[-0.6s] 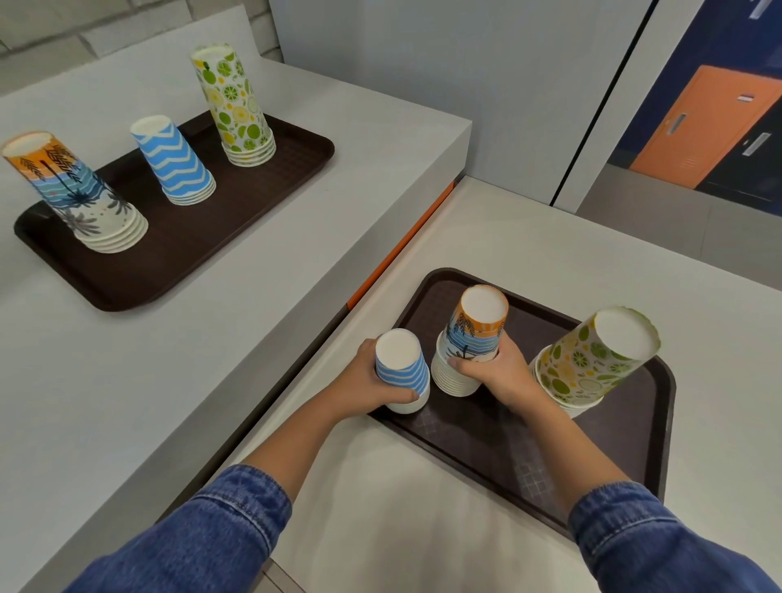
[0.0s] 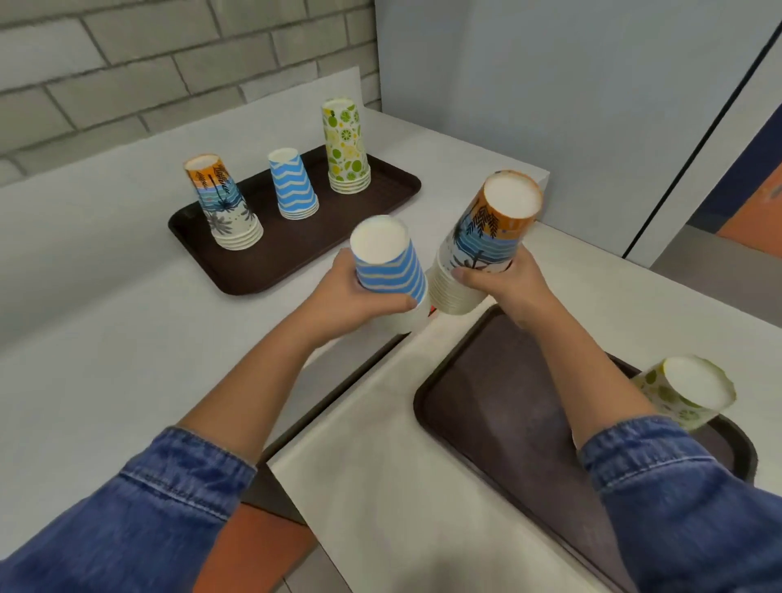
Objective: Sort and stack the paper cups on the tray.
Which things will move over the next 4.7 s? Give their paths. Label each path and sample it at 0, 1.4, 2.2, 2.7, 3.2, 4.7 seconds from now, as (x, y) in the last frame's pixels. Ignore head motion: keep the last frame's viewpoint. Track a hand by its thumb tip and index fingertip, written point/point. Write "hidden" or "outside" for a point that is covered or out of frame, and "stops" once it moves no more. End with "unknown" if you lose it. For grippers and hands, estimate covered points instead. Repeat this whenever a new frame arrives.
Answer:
blue wave-patterned paper cup stack: (390, 271) (45, 49) (289, 109) (288, 163) stops
palm beach-patterned paper cup stack: (485, 242) (249, 189) (215, 195) stops
green citrus-patterned paper cup stack: (676, 395) hidden hidden hidden hidden (677, 415)
left hand: (409, 308)/(412, 276) (82, 72)/(76, 39) (308, 110)/(293, 102) (310, 159)/(292, 159) (317, 130)/(240, 94) (494, 410)/(490, 371)
right hand: (451, 277)/(463, 242) (187, 183)/(217, 144) (391, 149)/(384, 142) (390, 170)/(384, 164) (395, 149)/(392, 143) (650, 437)/(652, 388)

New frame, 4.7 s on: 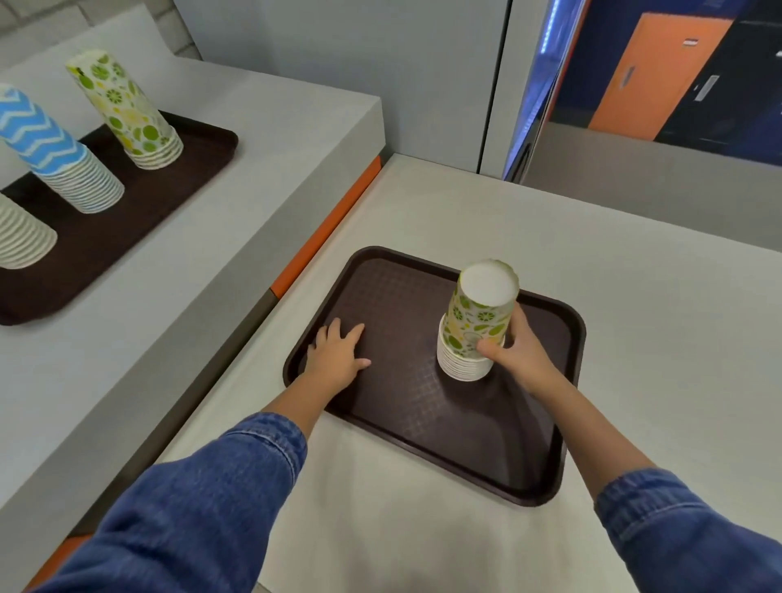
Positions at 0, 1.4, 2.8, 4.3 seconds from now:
green citrus-patterned paper cup stack: (477, 322) (472, 314) outside (95, 60)
left hand: (366, 356)/(359, 319) (368, 357)/(361, 321) outside outside
right hand: (467, 347)/(486, 296) (457, 347)/(468, 304) outside (79, 75)/(120, 62)

